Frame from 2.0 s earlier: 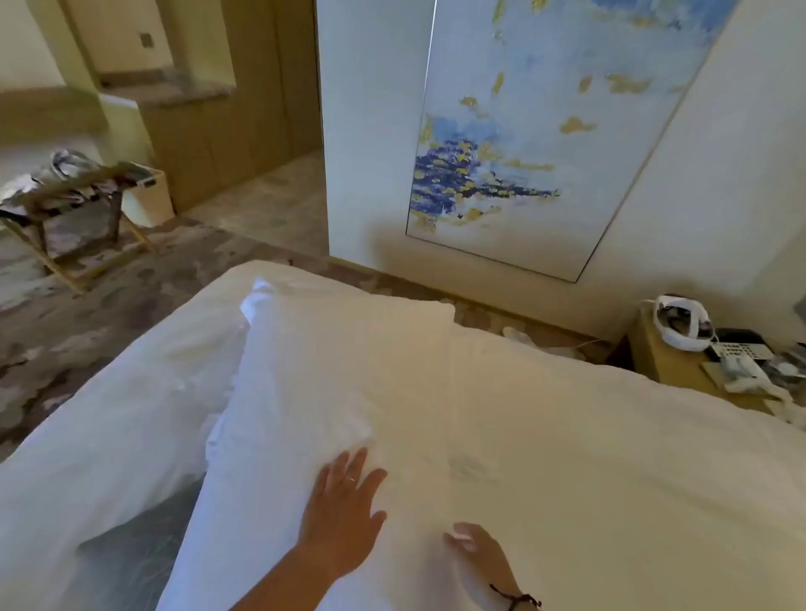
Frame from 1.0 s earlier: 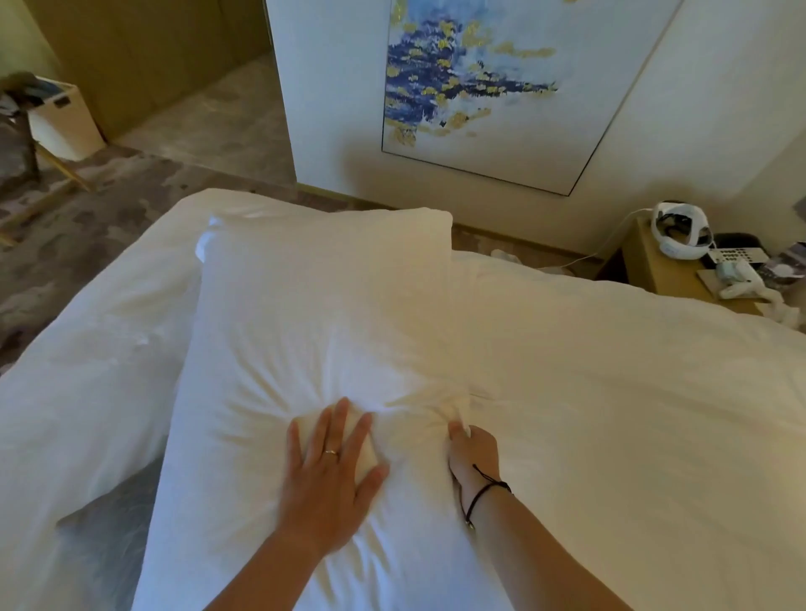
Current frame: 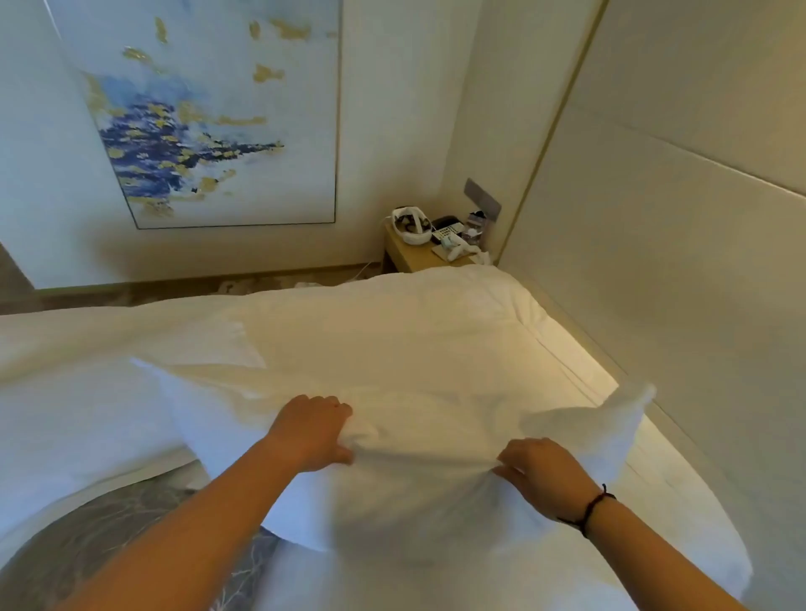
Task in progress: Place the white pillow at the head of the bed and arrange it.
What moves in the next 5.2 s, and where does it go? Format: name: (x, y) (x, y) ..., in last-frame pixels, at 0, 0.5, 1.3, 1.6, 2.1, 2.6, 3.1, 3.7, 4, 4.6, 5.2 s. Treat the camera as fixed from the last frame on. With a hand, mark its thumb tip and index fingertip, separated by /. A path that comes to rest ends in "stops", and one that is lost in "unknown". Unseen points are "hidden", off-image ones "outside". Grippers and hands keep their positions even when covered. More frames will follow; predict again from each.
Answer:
large white pillow: (403, 460) (393, 464) (439, 434) (517, 392) (641, 395) (640, 401) (641, 385) stops
smaller white pillow: (101, 409) (101, 409) (101, 409) (101, 409) (101, 409) (101, 409) (101, 409) (101, 409) (101, 409) (148, 427) (152, 438)
left hand: (359, 457)/(350, 408) (393, 455)/(370, 436) (447, 373)/(447, 371) (555, 289)/(546, 291) (679, 336)/(671, 301) (682, 401)/(656, 365) (574, 389)/(560, 392) (303, 507)/(302, 506) (206, 498)/(186, 490) (205, 513)/(174, 505) (202, 506)/(160, 500)
right hand: (491, 461)/(503, 470) (450, 487)/(463, 435) (521, 392)/(548, 405) (616, 324)/(634, 345) (727, 322)/(726, 321) (719, 403)/(729, 376) (593, 388)/(585, 376) (388, 454)/(377, 450) (306, 448)/(292, 431) (268, 402)/(241, 394) (261, 440)/(267, 446)

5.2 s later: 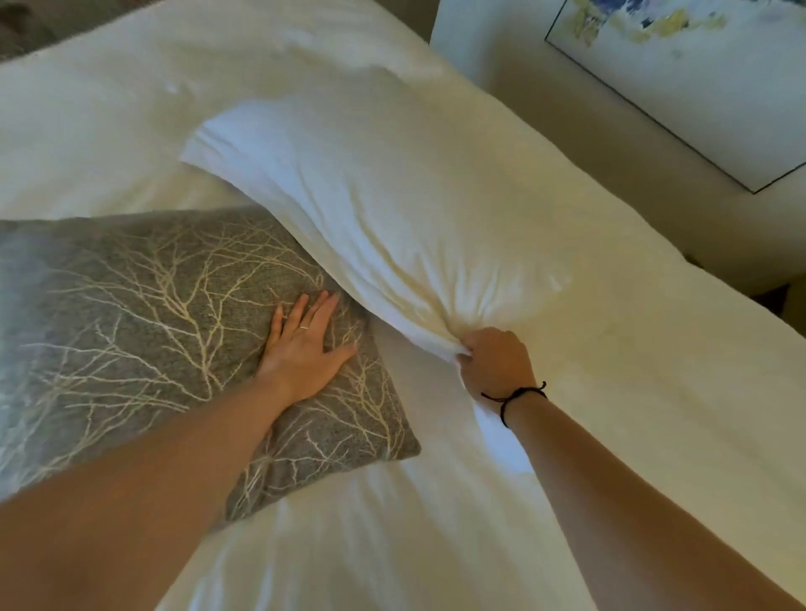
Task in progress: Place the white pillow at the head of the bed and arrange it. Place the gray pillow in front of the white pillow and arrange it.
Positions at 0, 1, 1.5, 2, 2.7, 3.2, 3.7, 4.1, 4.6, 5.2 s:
smaller white pillow: (384, 214) outside outside outside outside outside stops
gray branch-patterned pillow: (189, 359) (189, 359) (189, 359) (189, 359) (189, 359) (189, 359) (189, 359) (215, 355) (212, 366) (576, 503)
left hand: (353, 341)/(334, 289) outside outside outside outside outside (247, 581)/(260, 536) (250, 490)/(211, 393) (228, 545)/(194, 418) outside
right hand: (464, 349)/(463, 364) outside outside unknown

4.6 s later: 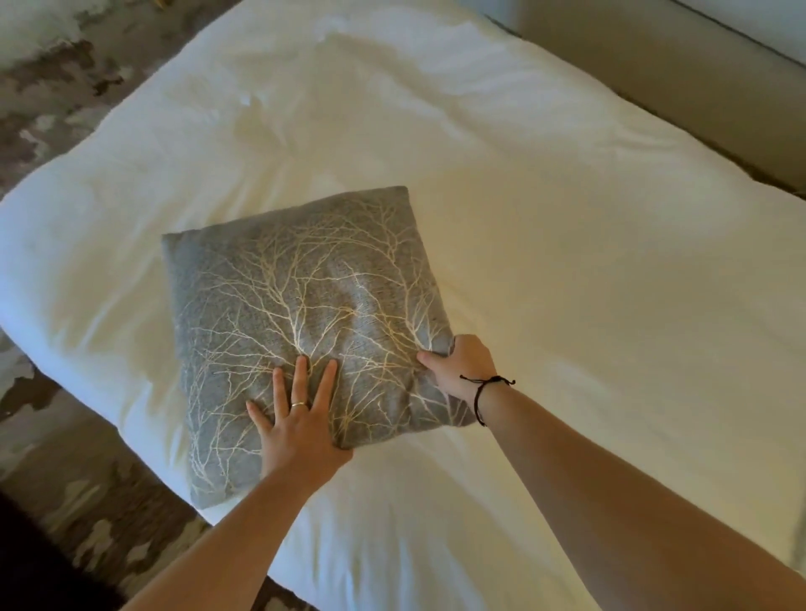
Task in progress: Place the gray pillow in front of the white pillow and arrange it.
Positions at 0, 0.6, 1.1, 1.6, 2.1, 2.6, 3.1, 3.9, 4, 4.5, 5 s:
gray branch-patterned pillow: (309, 330) outside outside outside outside stops
left hand: (360, 447)/(324, 358) outside/(697, 504) outside outside outside outside unknown
right hand: (420, 350)/(449, 363) outside outside outside unknown

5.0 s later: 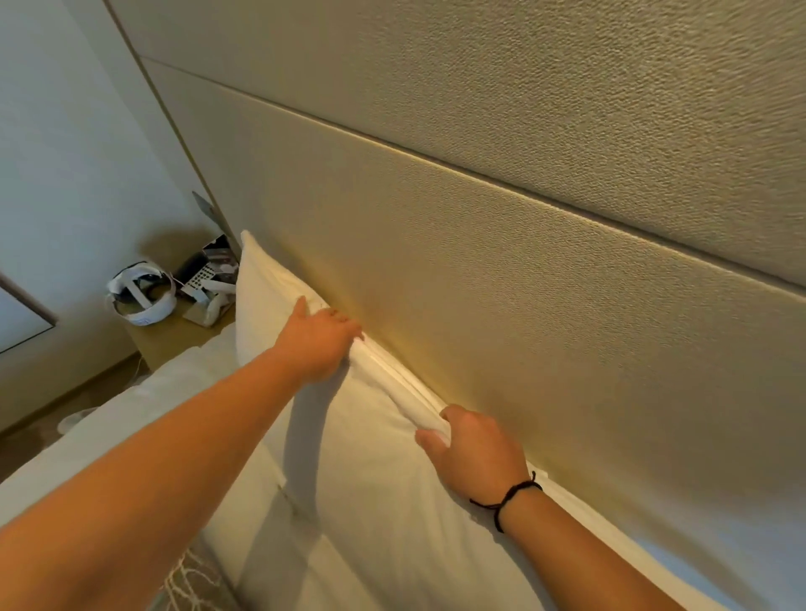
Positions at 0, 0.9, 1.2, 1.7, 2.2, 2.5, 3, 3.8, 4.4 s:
large white pillow: (371, 460) (466, 535) (472, 545) (435, 507) (368, 440) (349, 416) (350, 412) (388, 467) (407, 526)
left hand: (332, 347)/(353, 341) (490, 385)/(485, 386) (445, 375)/(437, 376) (424, 356)/(427, 358) (378, 359)/(384, 349) (297, 271)/(299, 272) (307, 294)/(299, 276) (334, 345)/(328, 346) (260, 429)/(270, 416)
right hand: (418, 425)/(440, 428) (739, 597)/outside outside (529, 493)/(524, 460) (403, 376)/(411, 384) (411, 348)/(411, 362) (438, 393)/(417, 375) (496, 485)/(492, 492) (432, 564)/(442, 576)

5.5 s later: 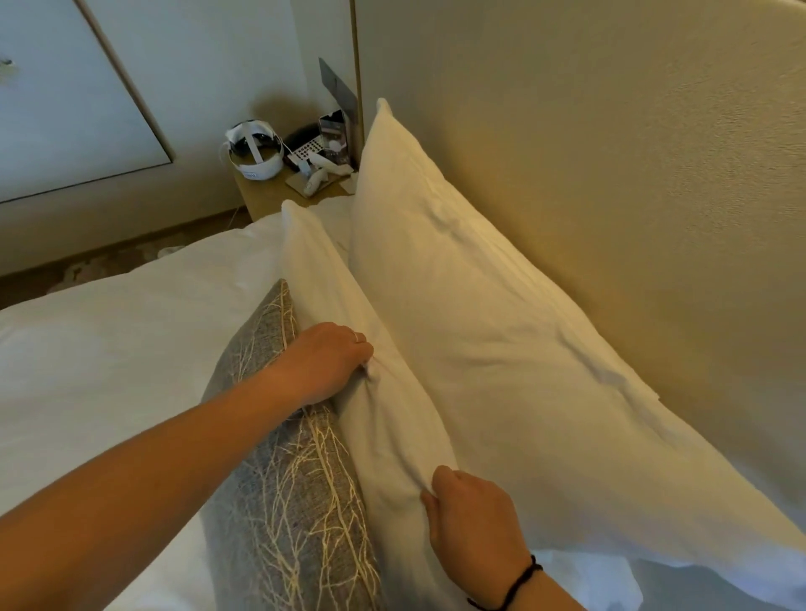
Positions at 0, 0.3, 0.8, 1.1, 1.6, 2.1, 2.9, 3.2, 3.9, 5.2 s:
smaller white pillow: (384, 409) (395, 428) (398, 459) (410, 452) (408, 450) (383, 431) (342, 361) (347, 364) (379, 403) (394, 427)
left hand: (358, 356)/(363, 359) (387, 376)/(401, 362) (414, 433)/(438, 418) (433, 412)/(441, 413) (435, 420)/(435, 408) (408, 378)/(399, 369) (339, 263)/(335, 259) (339, 275)/(342, 258) (325, 289)/(311, 284) (368, 374)/(367, 386)
right hand: (420, 484)/(438, 500) (437, 487)/(438, 526) (467, 546)/(485, 522) (535, 575)/(512, 578) (548, 585)/(521, 576) (410, 462)/(418, 430) (353, 382)/(364, 358) (361, 386)/(373, 361) (380, 503)/(423, 479) (470, 570)/(507, 582)

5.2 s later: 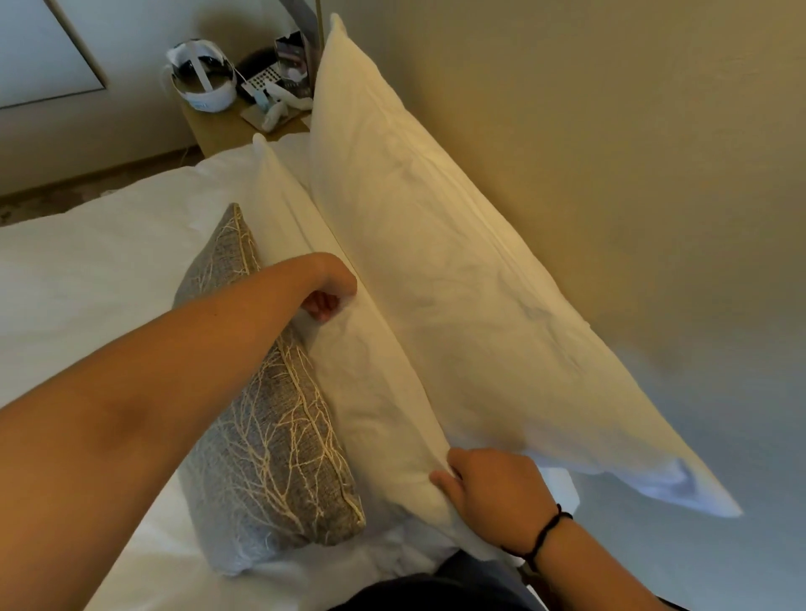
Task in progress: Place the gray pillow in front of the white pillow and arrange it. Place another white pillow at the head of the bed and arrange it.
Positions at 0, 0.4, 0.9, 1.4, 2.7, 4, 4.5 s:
smaller white pillow: (359, 359) (368, 368) (344, 332) (344, 332) (390, 353) (478, 441) hidden
gray branch-patterned pillow: (264, 409) (264, 409) (264, 409) (270, 414) (272, 366) (372, 475) hidden
left hand: (332, 307)/(331, 318) (340, 305)/(341, 321) (194, 311)/(202, 308) (196, 410)/(178, 417) (339, 375)/(273, 345) outside/(619, 531) outside
right hand: (427, 474)/(460, 483) (451, 512)/(505, 526) (301, 434)/(323, 384) (266, 411)/(239, 371) (484, 483)/(532, 493) outside outside

